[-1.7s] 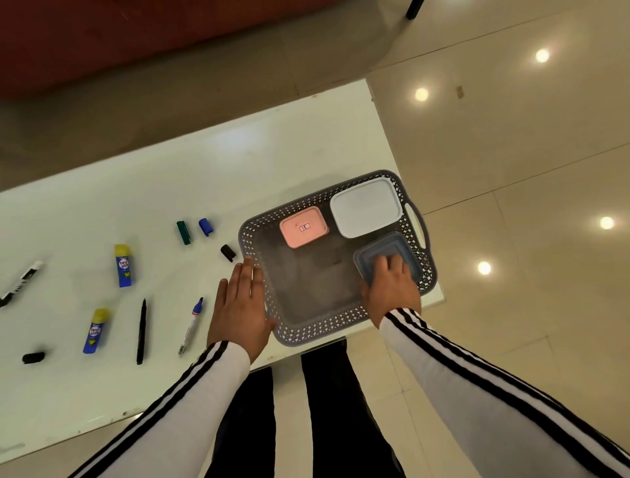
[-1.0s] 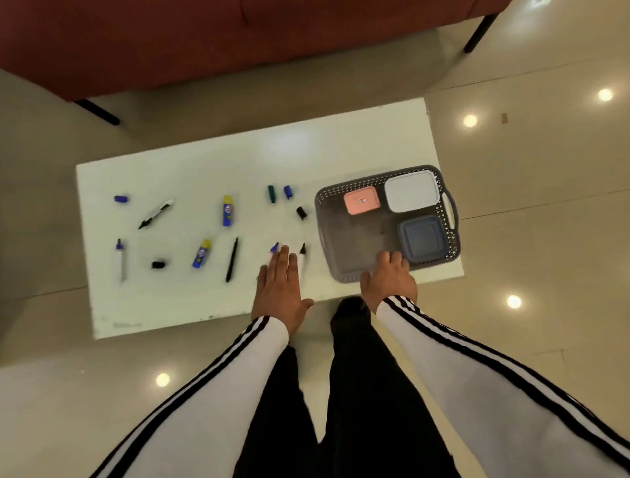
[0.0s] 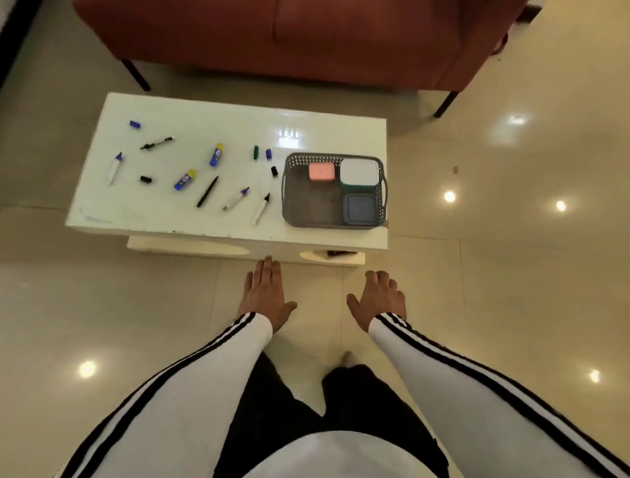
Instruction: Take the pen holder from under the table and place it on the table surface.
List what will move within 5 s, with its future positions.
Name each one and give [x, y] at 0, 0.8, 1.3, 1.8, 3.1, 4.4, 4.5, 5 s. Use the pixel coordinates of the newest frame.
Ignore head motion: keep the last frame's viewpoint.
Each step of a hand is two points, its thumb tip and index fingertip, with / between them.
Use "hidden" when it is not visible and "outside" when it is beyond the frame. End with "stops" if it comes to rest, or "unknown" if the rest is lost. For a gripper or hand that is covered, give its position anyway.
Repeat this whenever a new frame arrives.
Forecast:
pink pen holder: [340, 253] [340, 253] [340, 253] [335, 256] [236, 264] [157, 196] stops
left hand: [296, 298]/[273, 257] [326, 288]/[313, 266] [335, 271]/[323, 250] [325, 270]/[312, 252] [234, 289]/[211, 275] [141, 207]/[136, 201] [130, 193]/[123, 194] [219, 186]/[219, 177]
right hand: [350, 293]/[370, 275] [341, 280]/[357, 267] [345, 263]/[362, 247] [339, 272]/[349, 258] [251, 292]/[264, 271] [163, 203]/[175, 201] [164, 204]/[182, 201] [247, 202]/[258, 197]

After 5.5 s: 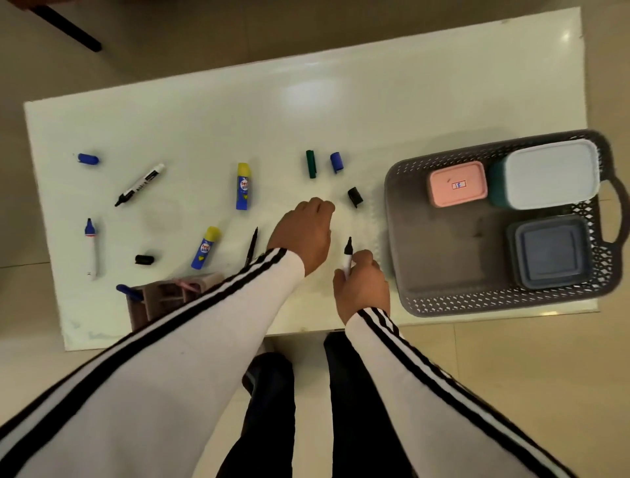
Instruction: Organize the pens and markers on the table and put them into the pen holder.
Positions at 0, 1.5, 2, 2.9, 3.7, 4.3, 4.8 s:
white marker with black tip: [348, 258] [239, 265] [139, 295] [199, 332] stops
black marker cap: [355, 196] [221, 247] [108, 294] [198, 342] stops
white marker with blue tip: [302, 262] [302, 262] [302, 262] [302, 262] [302, 262] [282, 210] [280, 205]
blue marker cap: [337, 162] [337, 162] [337, 162] [337, 162] [337, 162] [330, 158] [290, 170]
left hand: [324, 227]/[327, 208] [204, 250]/[221, 234] [92, 306]/[106, 266] [139, 366]/[141, 332] [302, 272]/[291, 256] [275, 225]/[271, 219] [270, 218]/[267, 208]
right hand: [342, 270]/[355, 262] [235, 272]/[235, 258] [124, 305]/[133, 295] [198, 345]/[196, 330] [324, 222]/[320, 200] [337, 166]/[331, 149] [290, 173]/[291, 160]

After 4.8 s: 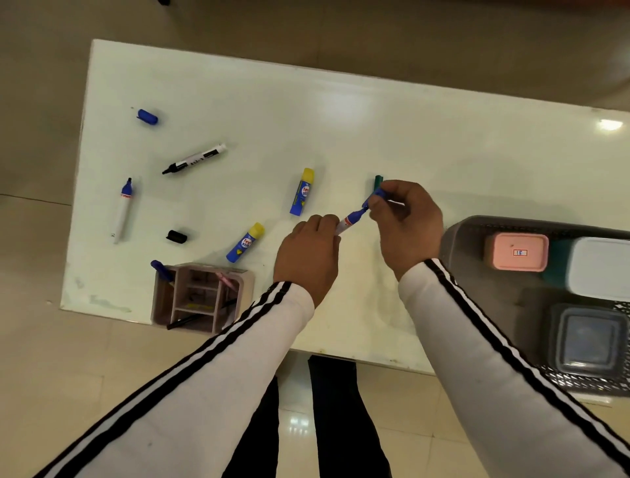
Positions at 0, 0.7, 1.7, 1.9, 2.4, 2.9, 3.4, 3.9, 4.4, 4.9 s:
white marker with blue tip: [345, 224] [279, 251] [167, 321] [167, 322] [158, 317] stops
blue marker cap: [377, 196] [275, 241] [141, 330] stops
white marker with blue tip: [122, 210] [122, 210] [122, 210] [122, 210] [122, 210] [129, 199] [90, 148] [117, 150] [134, 174] [160, 241]
blue marker cap: [148, 117] [148, 117] [148, 117] [148, 117] [148, 117] [148, 117] [143, 123] [124, 125] [130, 157] [158, 235]
left hand: [334, 235]/[332, 223] [255, 275]/[259, 264] [137, 351]/[114, 311] [130, 350]/[112, 309] [101, 278]/[95, 245] [124, 217]/[112, 211] [67, 157]/[69, 148] [79, 153]/[89, 141] [82, 179]/[100, 166] [92, 267]/[112, 256]
right hand: [375, 199]/[380, 187] [275, 244]/[276, 227] [139, 337]/[134, 325] [139, 344]/[136, 323] [136, 268]/[132, 230] [135, 193]/[128, 167] [146, 125]/[146, 116] [108, 116]/[107, 125] [105, 146]/[112, 164] [139, 213]/[146, 238]

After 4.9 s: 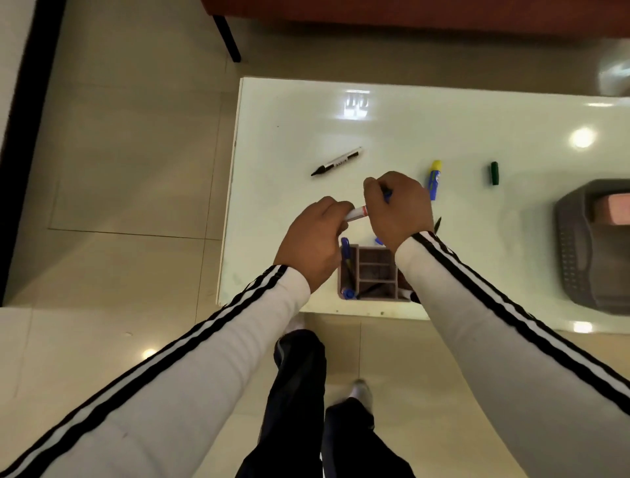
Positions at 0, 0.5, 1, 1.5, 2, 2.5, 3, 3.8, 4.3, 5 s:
white marker with blue tip: [355, 214] [391, 240] [386, 265] stops
blue marker cap: [386, 196] [433, 236] [403, 268] [403, 271] stops
black and white marker: [338, 162] [338, 162] [338, 162] [338, 162] [338, 162] [333, 162] [341, 174] [385, 201] [395, 247] [389, 248]
black marker cap: [327, 226] [327, 226] [327, 226] [327, 226] [313, 201] [298, 173] [307, 166] [381, 179] [416, 237] [408, 246]
left hand: [336, 226]/[351, 216] [382, 265]/[398, 247] [329, 268]/[329, 240] [322, 230]/[325, 213] [326, 229]/[332, 221] [301, 173]/[301, 162] [300, 164]/[302, 161] [374, 168]/[376, 155] [316, 234]/[310, 222] [322, 225]/[320, 215]
right hand: [372, 179]/[373, 201] [418, 236]/[420, 239] [406, 267]/[405, 254] [403, 259]/[410, 248] [383, 180]/[383, 175] [357, 162]/[343, 150] [355, 169]/[355, 180] [393, 203]/[384, 209] [397, 251]/[395, 244] [403, 252]/[397, 238]

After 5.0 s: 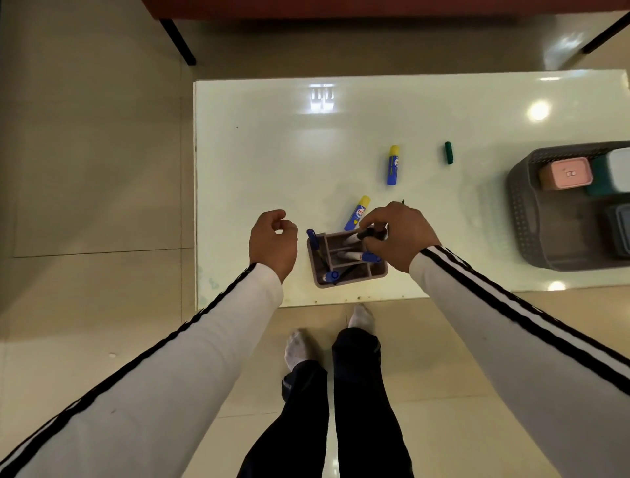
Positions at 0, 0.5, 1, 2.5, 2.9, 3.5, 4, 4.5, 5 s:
blue glue stick with yellow cap: [393, 165] [393, 165] [393, 165] [357, 276] stops
blue glue stick with yellow cap: [357, 213] [357, 213] [357, 213] [357, 213] [357, 213] [357, 213] [387, 201] [394, 169] [349, 223]
left hand: [288, 223]/[285, 213] [339, 183]/[341, 175] [309, 206]/[303, 175] [285, 290]/[285, 251] [289, 282]/[287, 244] [295, 208]/[299, 177] [339, 188]/[340, 162] [375, 172]/[382, 150] [336, 227]/[343, 218]
right hand: [367, 239]/[360, 226] [428, 210]/[425, 198] [400, 174]/[401, 155] [354, 282]/[366, 275] [380, 278]/[385, 266] [371, 212]/[351, 200] [396, 200]/[388, 197] [404, 174]/[400, 167] [403, 229]/[405, 200]

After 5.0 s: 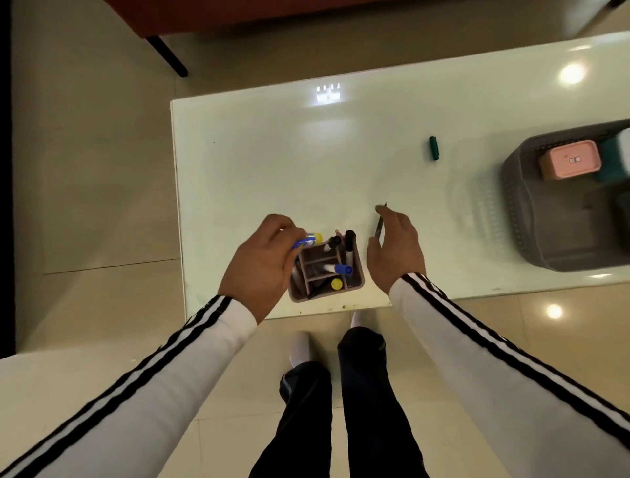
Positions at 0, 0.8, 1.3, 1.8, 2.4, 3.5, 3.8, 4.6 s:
blue glue stick with yellow cap: [306, 241] [310, 250] stops
thin black pen: [379, 227] [379, 227] [379, 227] [448, 205] [472, 208] [419, 214] [384, 228] [316, 298]
green pen cap: [434, 148] [434, 148] [434, 148] [434, 148] [435, 156] [392, 197] [363, 200] [324, 293]
left hand: [295, 246]/[302, 236] [303, 271]/[311, 257] [332, 190]/[334, 175] [405, 162]/[419, 152] [425, 153]/[439, 150] [368, 203]/[396, 181] [335, 213]/[361, 176] [256, 295]/[252, 263]
right hand: [378, 237]/[380, 206] [406, 269]/[404, 230] [376, 226]/[398, 237] [437, 215]/[436, 219] [458, 218]/[455, 213] [406, 204]/[401, 201] [376, 215]/[368, 222] [316, 291]/[317, 277]

